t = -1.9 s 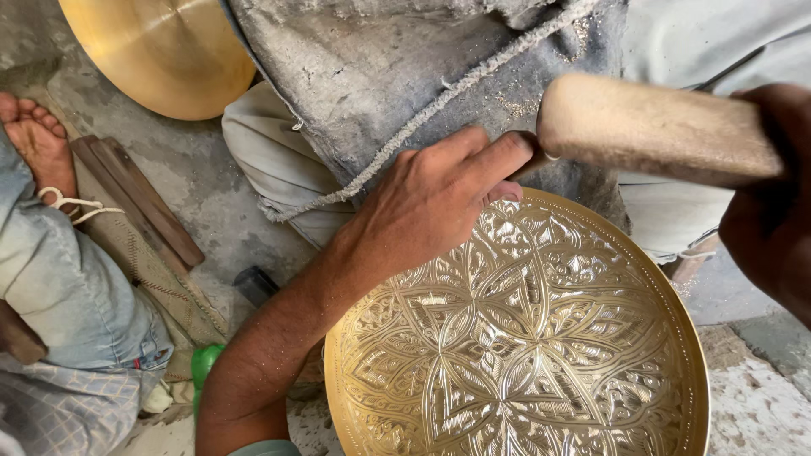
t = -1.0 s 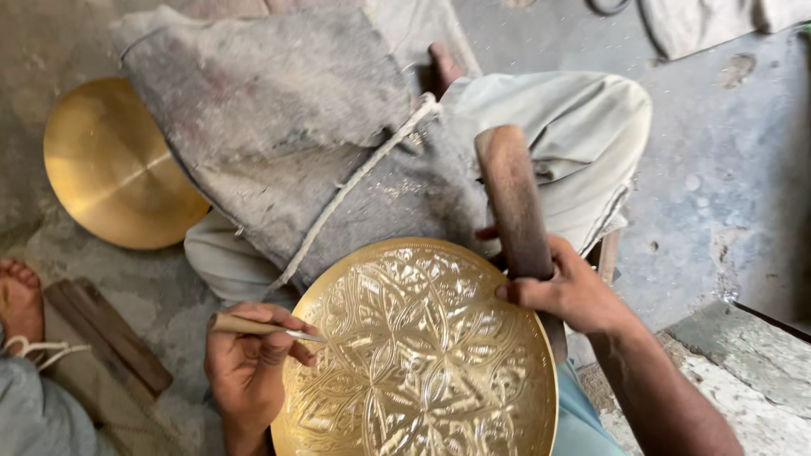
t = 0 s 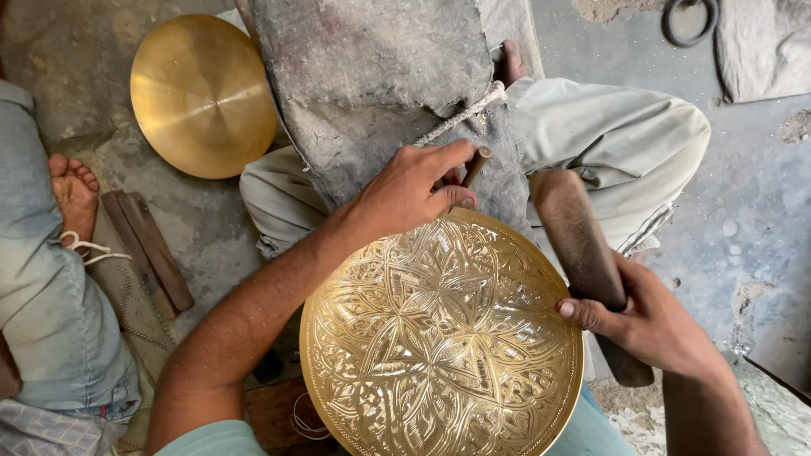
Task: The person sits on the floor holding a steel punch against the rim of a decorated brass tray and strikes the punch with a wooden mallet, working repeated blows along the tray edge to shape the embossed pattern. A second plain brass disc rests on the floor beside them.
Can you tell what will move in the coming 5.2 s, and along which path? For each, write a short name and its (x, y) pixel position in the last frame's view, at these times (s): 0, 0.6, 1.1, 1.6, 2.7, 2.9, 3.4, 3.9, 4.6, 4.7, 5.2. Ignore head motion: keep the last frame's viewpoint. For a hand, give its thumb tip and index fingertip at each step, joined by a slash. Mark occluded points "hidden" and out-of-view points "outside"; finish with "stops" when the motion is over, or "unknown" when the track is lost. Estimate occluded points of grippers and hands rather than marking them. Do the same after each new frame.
steel punch: (471, 172) (486, 183) (488, 185) (484, 184) (469, 179) (467, 180) (463, 180) (458, 178) (449, 175) (448, 175) (442, 177)
wooden mallet: (590, 272) (648, 179) (646, 162) (604, 183) (595, 189) (601, 191) (611, 164) (583, 195) (587, 186) (589, 151) (573, 184)
left hand: (482, 201)/(465, 168) (486, 204)/(491, 174) (481, 206)/(487, 177) (479, 204)/(480, 179) (465, 201)/(470, 171) (464, 202)/(468, 169) (458, 201)/(463, 172) (454, 200)/(454, 168) (445, 188)/(451, 163) (444, 197)/(439, 169) (444, 194)/(438, 174)
right hand: (563, 310)/(567, 264) (604, 222)/(646, 173) (617, 199)/(628, 168) (600, 215)/(617, 176) (590, 210)/(599, 173) (592, 208)/(599, 173) (586, 209)/(589, 171) (587, 211)/(595, 162) (583, 195)/(577, 165) (575, 197)/(575, 163) (577, 196)/(577, 150)

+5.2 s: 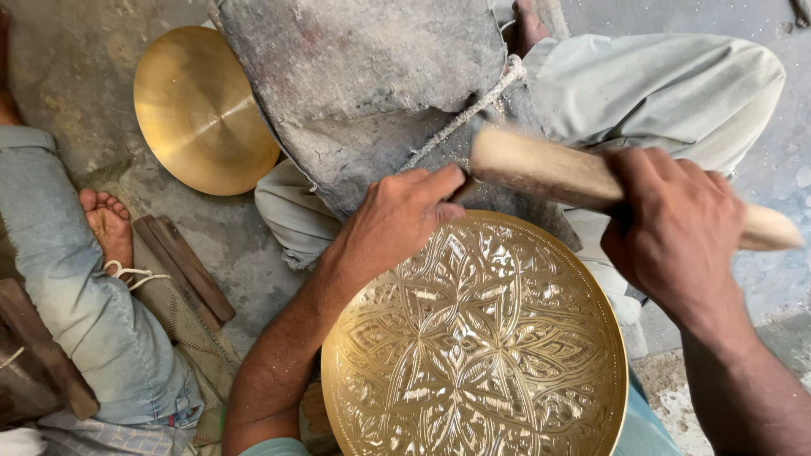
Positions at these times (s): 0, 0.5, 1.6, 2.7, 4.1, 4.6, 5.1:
engraved brass tray: (474, 347) (474, 347) (493, 362) (482, 352) stops
steel punch: (463, 191) (457, 186) (377, 261) (516, 185) (529, 188) (522, 185) (516, 184)
wooden mallet: (621, 185) (618, 177) (644, 271) (672, 184) (692, 197) (694, 175) (700, 156)
left hand: (467, 211)/(459, 188) (458, 211)/(449, 181) (390, 270)/(383, 253) (520, 211)/(526, 170) (520, 211)/(525, 180) (515, 210)/(522, 177) (507, 205)/(512, 175)
right hand: (626, 199)/(624, 145) (613, 198)/(612, 152) (623, 337)/(620, 300) (633, 259)/(646, 193) (689, 218)/(688, 165) (688, 222)/(700, 163) (678, 212)/(704, 158)

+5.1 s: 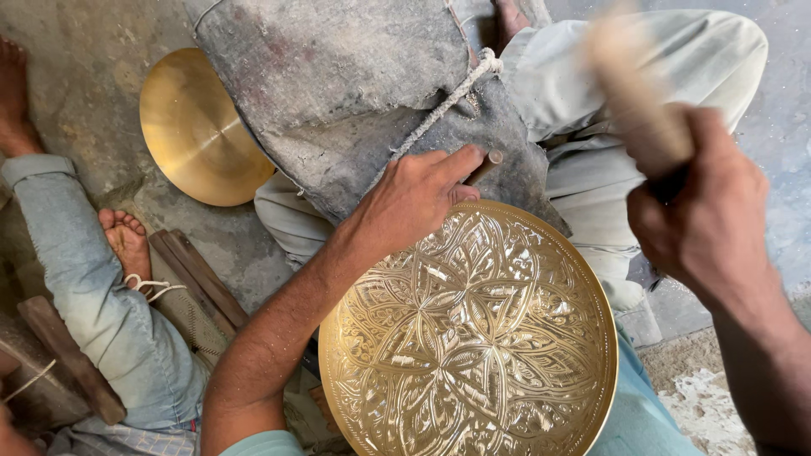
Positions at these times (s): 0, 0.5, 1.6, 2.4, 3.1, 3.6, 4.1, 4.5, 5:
steel punch: (482, 170) (473, 171) (460, 176) (452, 176) (437, 171) (424, 168) (420, 171) (413, 170) (411, 174)
wooden mallet: (650, 127) (643, 159) (622, 161) (610, 156) (579, 117) (577, 144) (552, 118) (548, 117) (573, 159)
left hand: (475, 191)/(477, 161) (471, 194)/(467, 161) (461, 195)/(461, 160) (451, 198)/(445, 165) (438, 194)/(426, 170) (430, 190)/(414, 167) (425, 193)/(414, 166) (420, 193)/(406, 167) (417, 186)/(405, 173)
right hand: (636, 184)/(654, 129) (637, 178)/(634, 134) (629, 176)/(619, 122) (610, 166)/(601, 130) (580, 163)/(583, 115) (573, 167)/(567, 123) (559, 161)/(554, 116) (558, 167)/(551, 116) (570, 169)/(557, 139)

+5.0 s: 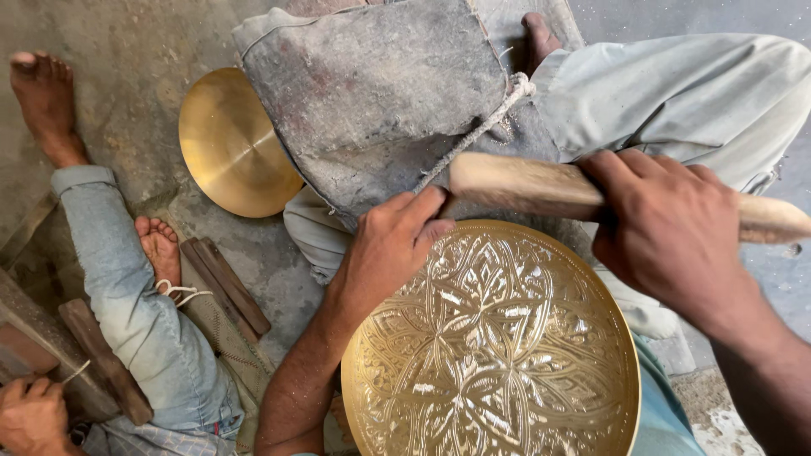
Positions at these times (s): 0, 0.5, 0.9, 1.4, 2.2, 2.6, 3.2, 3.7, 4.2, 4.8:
engraved brass tray: (490, 355) (492, 368) (502, 374) (497, 366) stops
steel punch: (446, 205) (407, 221) (519, 196) (524, 208) (523, 210) (522, 207) (519, 207) (508, 207) (501, 204) (495, 206)
wooden mallet: (615, 196) (656, 283) (685, 339) (714, 193) (693, 206) (685, 219) (666, 212) (658, 203) (688, 165) (651, 181)
left hand: (451, 218)/(440, 204) (425, 231)/(418, 207) (519, 223)/(522, 188) (522, 234)/(519, 197) (519, 235)/(524, 197) (517, 230)/(515, 202) (509, 225)/(517, 198) (500, 229)/(508, 196) (491, 224)/(499, 196) (487, 225)/(492, 197)
right hand: (610, 206)/(597, 174) (617, 337)/(601, 273) (642, 385)/(611, 290) (673, 285)/(701, 225) (699, 242)/(698, 176) (695, 241)/(710, 173) (670, 241)/(691, 181) (666, 244)/(676, 187) (648, 235)/(670, 177) (634, 229)/(656, 170)

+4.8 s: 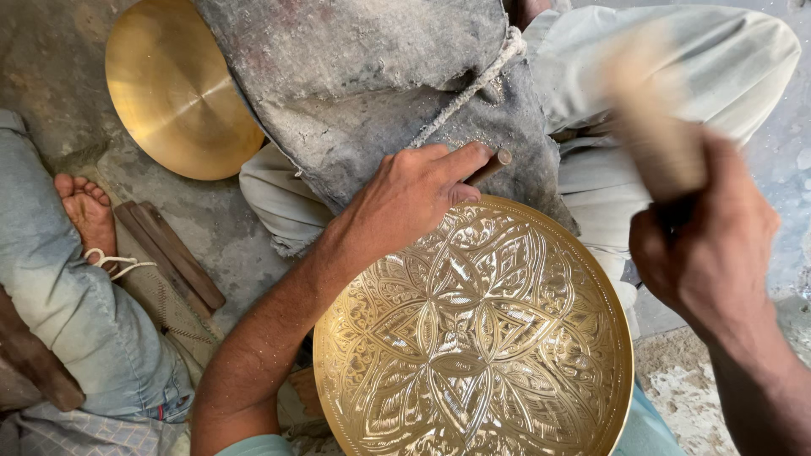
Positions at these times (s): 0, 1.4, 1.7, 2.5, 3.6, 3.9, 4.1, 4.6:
steel punch: (488, 170) (468, 167) (461, 165) (447, 169) (433, 168) (426, 165) (423, 171) (413, 165)
wooden mallet: (664, 146) (638, 124) (609, 149) (596, 155) (595, 121) (583, 129) (576, 143) (582, 82)
left hand: (478, 190)/(486, 159) (462, 188)/(462, 159) (456, 191)/(455, 156) (445, 192)/(441, 156) (434, 197)/(427, 158) (423, 192)/(418, 157) (424, 194)/(416, 161) (417, 195)/(407, 159)
right hand: (639, 198)/(672, 133) (628, 189)/(640, 124) (624, 185)/(625, 128) (618, 178)/(607, 118) (615, 159)/(608, 87) (599, 167)/(604, 99) (589, 159)/(581, 87) (580, 152)/(566, 101)

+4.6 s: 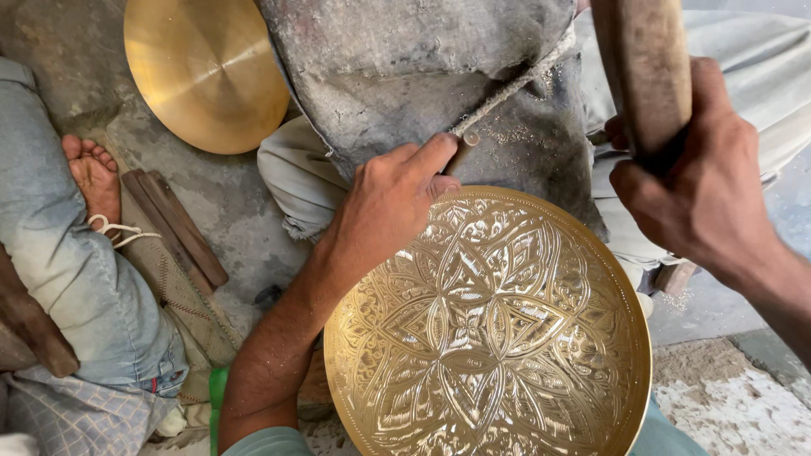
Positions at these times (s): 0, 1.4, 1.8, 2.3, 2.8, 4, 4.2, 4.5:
engraved brass tray: (488, 334) (488, 334) (507, 316) (510, 300) (502, 276) (536, 369) stops
steel punch: (459, 155) (449, 169) (462, 134) (414, 104) (507, 90) (550, 188) (545, 188) (543, 186)
wooden mallet: (649, 82) (621, 158) (656, 191) (730, 255) (713, 314) (752, 178) (758, 157) (747, 135)
left hand: (459, 186)/(454, 147) (448, 193)/(437, 162) (472, 147)/(459, 127) (444, 132)/(427, 110) (525, 125)/(517, 81) (540, 216)/(550, 179) (538, 217)/(551, 171) (533, 214)/(547, 179)
right hand: (636, 155)/(627, 101) (639, 169)/(609, 128) (642, 255)/(606, 207) (685, 328)/(655, 221) (667, 361)/(657, 328) (715, 237)/(752, 180) (712, 216)/(758, 172) (691, 212)/(726, 163)

